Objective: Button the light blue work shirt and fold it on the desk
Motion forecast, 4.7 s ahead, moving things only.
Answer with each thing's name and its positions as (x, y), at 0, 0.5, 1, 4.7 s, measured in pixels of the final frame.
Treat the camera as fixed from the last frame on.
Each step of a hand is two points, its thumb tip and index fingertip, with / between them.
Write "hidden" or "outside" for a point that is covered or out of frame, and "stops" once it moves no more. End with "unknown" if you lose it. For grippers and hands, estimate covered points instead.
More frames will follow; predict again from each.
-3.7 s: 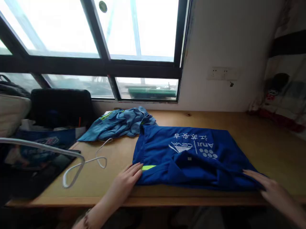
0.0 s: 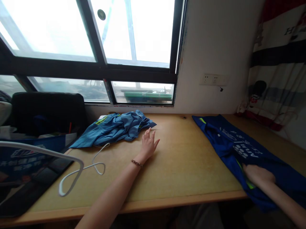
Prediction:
light blue work shirt: (116, 127) (116, 127) (115, 128) (155, 175)
left hand: (158, 140)/(155, 131) (155, 139)/(152, 134) (138, 136)/(137, 135) outside/(164, 199)

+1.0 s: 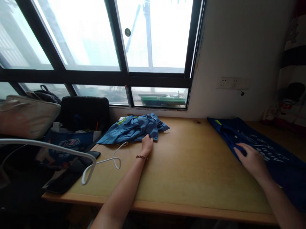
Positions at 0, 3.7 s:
light blue work shirt: (134, 128) (170, 177)
left hand: (153, 138)/(152, 136) outside/(181, 202)
right hand: (236, 150)/(237, 146) (227, 151)/(224, 148)

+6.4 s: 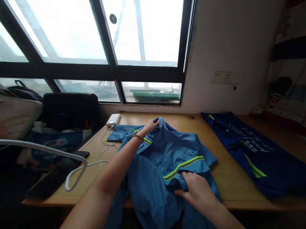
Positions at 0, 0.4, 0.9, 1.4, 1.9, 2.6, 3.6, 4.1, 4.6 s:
light blue work shirt: (163, 169) (159, 171) (162, 167) (165, 166) (165, 169) (166, 165) (169, 165) stops
left hand: (159, 122)/(158, 123) (148, 148)/(143, 148) (157, 136)/(157, 131) (117, 213)/(119, 194) (109, 167)/(113, 163) (163, 157)/(162, 146) (167, 136)/(167, 132) (166, 134)/(167, 132) (169, 134)/(169, 133)
right hand: (175, 191)/(179, 179) (157, 153)/(161, 152) (170, 133)/(172, 127) unknown

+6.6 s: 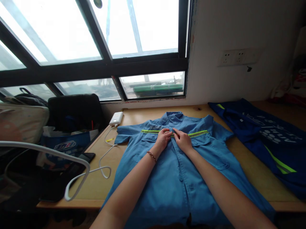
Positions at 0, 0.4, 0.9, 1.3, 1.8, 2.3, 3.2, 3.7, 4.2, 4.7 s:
light blue work shirt: (178, 164) (179, 163) (177, 163) (177, 161) (177, 159) (177, 159) (176, 156) (177, 157) stops
left hand: (172, 133)/(169, 130) (175, 133)/(171, 129) (174, 130)/(172, 127) (174, 128)/(173, 122) (174, 141)/(172, 140) (174, 139)/(172, 139) (172, 136)/(171, 136) (172, 136)/(172, 136) (174, 136)/(172, 138) (171, 137)/(168, 135)
right hand: (175, 134)/(173, 129) (177, 134)/(174, 130) (178, 147)/(179, 144) (183, 140)/(179, 138) (181, 141)/(176, 137) (178, 142)/(173, 139) (177, 134)/(173, 134) (176, 135)/(174, 133) (173, 138)/(174, 138) (173, 141)/(173, 137)

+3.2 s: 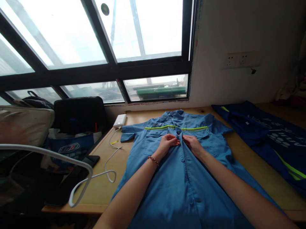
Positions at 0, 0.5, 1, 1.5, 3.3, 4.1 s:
light blue work shirt: (183, 160) (184, 161) (184, 162) (184, 163) (187, 156) (186, 158)
left hand: (178, 139)/(176, 139) (178, 139)/(177, 139) (179, 139)/(177, 141) (177, 140)/(173, 138) (184, 137)/(182, 128) (185, 146)/(182, 145)
right hand: (182, 137)/(178, 137) (182, 138)/(179, 137) (179, 141)/(179, 141) (178, 144)/(178, 141) (195, 143)/(190, 139) (189, 144)/(184, 142)

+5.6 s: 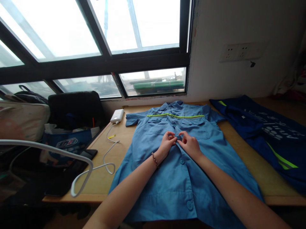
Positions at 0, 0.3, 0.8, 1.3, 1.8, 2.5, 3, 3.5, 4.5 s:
light blue work shirt: (181, 151) (181, 151) (180, 150) (179, 140) (178, 133) (183, 137) (181, 139) stops
left hand: (178, 138)/(174, 135) (179, 139)/(174, 135) (180, 135)/(175, 130) (181, 126)/(178, 121) (177, 123)/(175, 119) (184, 140)/(184, 134) (187, 147)/(184, 146) (184, 139)/(182, 140) (183, 138)/(181, 140)
right hand: (179, 141)/(178, 136) (179, 140)/(177, 136) (178, 146)/(178, 146) (182, 141)/(184, 140) (189, 134)/(189, 132) (195, 135)/(193, 132) (196, 138)/(193, 133) (190, 137)/(187, 133) (183, 141)/(183, 140)

